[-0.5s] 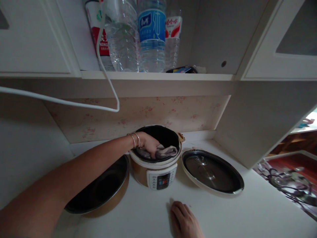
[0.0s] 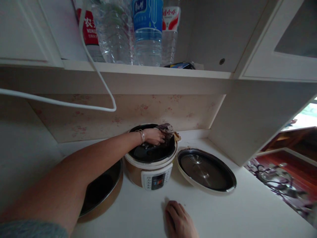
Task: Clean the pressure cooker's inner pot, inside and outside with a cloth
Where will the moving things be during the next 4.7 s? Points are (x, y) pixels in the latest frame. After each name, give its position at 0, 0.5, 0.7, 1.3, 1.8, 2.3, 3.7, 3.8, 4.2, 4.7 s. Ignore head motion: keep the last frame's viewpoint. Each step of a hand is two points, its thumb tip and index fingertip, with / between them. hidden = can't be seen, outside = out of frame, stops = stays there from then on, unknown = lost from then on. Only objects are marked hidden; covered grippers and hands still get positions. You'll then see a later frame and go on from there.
gray-brown cleaning cloth: (163, 133) (147, 152) (160, 147) (146, 154) (160, 131) (147, 152) (142, 137) (141, 136) (164, 144) (164, 143)
left hand: (159, 143)/(161, 146) (147, 154)/(151, 152) (167, 148)/(169, 148) (136, 155)/(141, 157) (159, 142)/(161, 146) (143, 158)/(148, 156) unknown

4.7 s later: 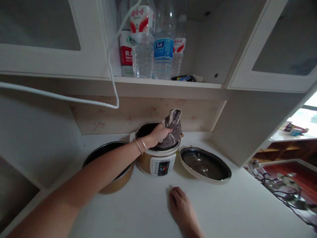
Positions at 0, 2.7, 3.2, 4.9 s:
gray-brown cleaning cloth: (171, 130) (177, 206) stops
copper-colored inner pot with black lining: (109, 167) (141, 128) (159, 124) (158, 136)
right hand: (171, 195)/(168, 196) (166, 121)/(165, 120) (182, 117)/(178, 116) (202, 193)/(204, 197)

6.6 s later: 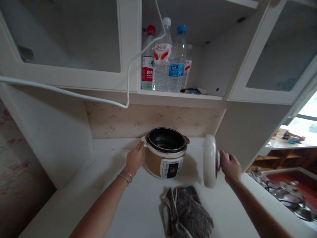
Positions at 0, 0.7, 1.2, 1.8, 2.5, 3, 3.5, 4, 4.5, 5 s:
gray-brown cleaning cloth: (187, 213) (187, 213) (187, 213) (187, 213) (187, 213) (189, 207) (200, 194) (183, 147) (178, 150) (173, 153)
cream and brown pressure cooker lid: (211, 161) (167, 139) stops
right hand: (220, 148)/(221, 150) (161, 128)/(164, 126) (160, 128)/(163, 126) (161, 130)/(162, 128) (163, 126)/(164, 123) (184, 229)/(176, 203) (203, 192)/(205, 183) (185, 139)/(191, 133) unknown

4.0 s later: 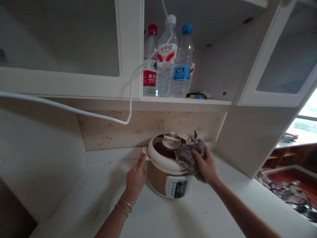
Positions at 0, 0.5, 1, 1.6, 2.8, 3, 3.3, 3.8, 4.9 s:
gray-brown cleaning cloth: (191, 157) (186, 161) (181, 166) (150, 144) (169, 162) (174, 180) (176, 190) (189, 164) (186, 195)
left hand: (139, 170)/(145, 154) (139, 169)/(144, 154) (140, 169)/(145, 154) (138, 169)/(144, 159) (173, 179)/(169, 159) (177, 202)/(183, 189) (175, 204)/(190, 202) (201, 178)/(201, 163) (198, 205)/(200, 203)

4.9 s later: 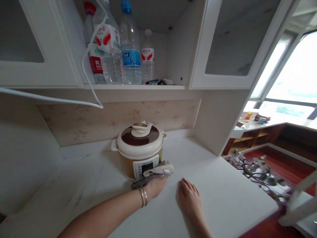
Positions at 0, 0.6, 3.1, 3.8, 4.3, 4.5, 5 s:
gray-brown cleaning cloth: (153, 175) (154, 167) hidden (209, 207) (187, 198) stops
left hand: (163, 181)/(165, 180) (166, 171)/(169, 165) unknown
right hand: (183, 187)/(180, 182) (182, 187)/(180, 182) (182, 189)/(179, 182) (228, 198)/(236, 191) (146, 136)/(148, 131) (127, 125)/(134, 120) (130, 127)/(133, 127)

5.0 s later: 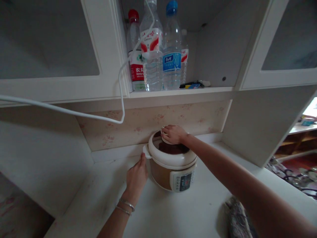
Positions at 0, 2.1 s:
gray-brown cleaning cloth: (240, 219) (262, 229)
cream and brown pressure cooker lid: (172, 145) (217, 134)
gold and cream pressure cooker body: (171, 171) (215, 154)
left hand: (142, 166)/(143, 154) (203, 154)/(197, 150)
right hand: (161, 134)/(163, 133) outside/(262, 227)

